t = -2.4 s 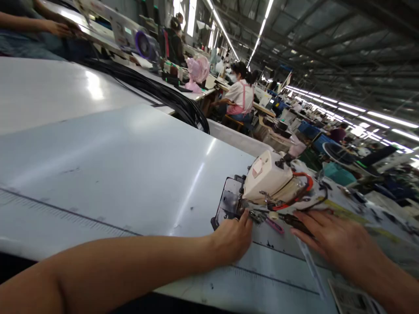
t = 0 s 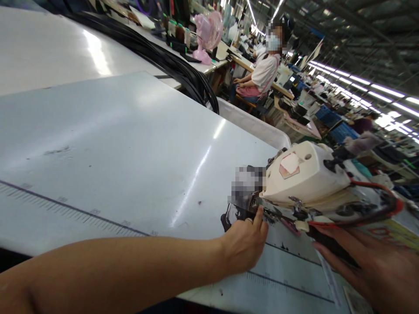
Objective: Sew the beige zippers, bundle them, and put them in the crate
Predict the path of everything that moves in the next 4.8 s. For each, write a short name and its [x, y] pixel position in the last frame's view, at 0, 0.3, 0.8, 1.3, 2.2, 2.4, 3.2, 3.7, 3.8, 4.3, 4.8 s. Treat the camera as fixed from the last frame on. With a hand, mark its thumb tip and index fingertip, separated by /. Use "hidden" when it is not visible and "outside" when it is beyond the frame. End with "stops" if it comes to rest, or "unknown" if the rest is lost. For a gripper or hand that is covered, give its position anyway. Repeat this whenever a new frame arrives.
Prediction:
black-handled screwdriver: [316, 234] [316, 233] [316, 228] [314, 231] [314, 237] [313, 232] [317, 234] [315, 243] [318, 237] [316, 233] [316, 231]
left hand: [262, 242]/[262, 228] [262, 242]/[262, 228] [260, 241]/[263, 225] [258, 240]/[261, 225] [256, 241]/[263, 224] [255, 241]/[263, 225] [257, 240]/[262, 225] [257, 239]/[262, 227] [258, 239]/[262, 228] [258, 240]/[262, 226] [254, 239]/[261, 225]
right hand: [327, 250]/[314, 226] [330, 247]/[317, 229] [347, 243]/[314, 230] [319, 233]/[307, 223] [322, 245]/[309, 226] [333, 247]/[312, 226] [319, 241]/[311, 228] [318, 243]/[314, 229] [320, 243]/[314, 229] [322, 242]/[308, 227] [314, 233]/[306, 225]

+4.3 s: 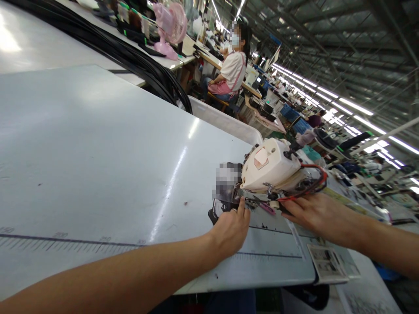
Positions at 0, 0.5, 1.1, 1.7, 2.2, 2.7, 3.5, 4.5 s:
black-handled screwdriver: [283, 207] [282, 204] [283, 207] [287, 213] [309, 242] outside hidden hidden
left hand: [243, 224]/[245, 213] [239, 224]/[244, 212] [239, 224]/[244, 214] [248, 228]/[247, 216] [265, 238]/[259, 221] [278, 239]/[269, 224] [273, 244]/[266, 234] [268, 238]/[261, 236]
right hand: [287, 211]/[278, 204] [281, 206]/[276, 202] [281, 210]/[280, 202] [295, 223]/[298, 214] [313, 257]/[315, 243] outside [300, 247]/[295, 236] [270, 217]/[266, 218]

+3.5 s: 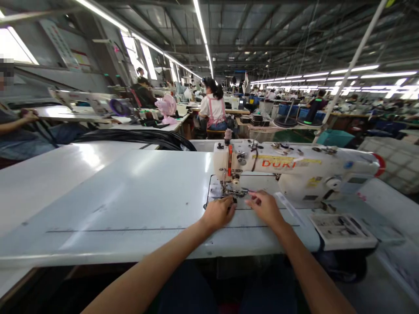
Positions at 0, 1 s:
right hand: [251, 201]/[251, 196] [241, 193]/[240, 195]

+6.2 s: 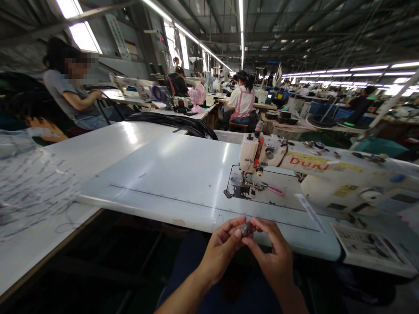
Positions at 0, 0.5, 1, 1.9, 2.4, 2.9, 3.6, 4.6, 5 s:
metal bobbin case: [246, 229] [246, 230] [248, 234] [247, 231] [246, 225] [238, 217] [243, 220] [248, 221] [249, 222]
empty silver bobbin: hidden hidden hidden [274, 220] [322, 222] [300, 213] [290, 210] stops
left hand: [242, 232]/[245, 220] [244, 237]/[243, 221] [245, 235]/[249, 228] [243, 229]/[248, 223] [243, 223]/[246, 216] [237, 216]/[238, 210] [242, 219]/[243, 213] [248, 220]/[248, 214] [251, 223]/[249, 214]
right hand: [250, 239]/[253, 224] [250, 239]/[250, 225] [250, 243]/[253, 237] [278, 227]/[272, 218] [330, 230]/[324, 220] [301, 215]/[299, 205] [380, 233]/[387, 238] outside outside

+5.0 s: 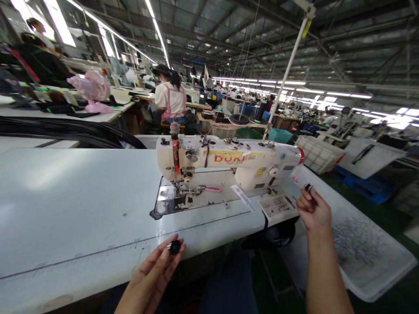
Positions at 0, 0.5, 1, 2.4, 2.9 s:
metal bobbin case: [174, 247] [193, 250] [189, 253] [183, 257] [186, 263]
bobbin wound with black thread: [308, 188] [203, 255] [197, 251] hidden hidden
left hand: [173, 249]/[177, 236] [189, 258]/[192, 239] [189, 261]/[190, 245] [183, 262]/[182, 248] [185, 265]/[184, 252]
right hand: [308, 192]/[305, 192] [209, 249]/[207, 245] [204, 248]/[200, 252] [199, 253]/[196, 254] [195, 243]/[191, 246]

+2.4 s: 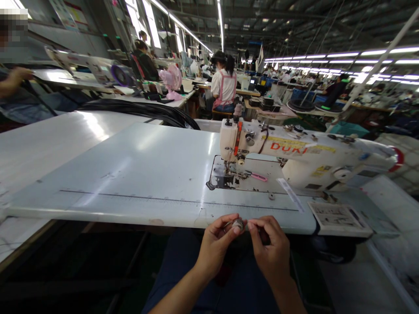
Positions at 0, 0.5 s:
right hand: [253, 227]/[251, 227] [249, 218]/[245, 219]

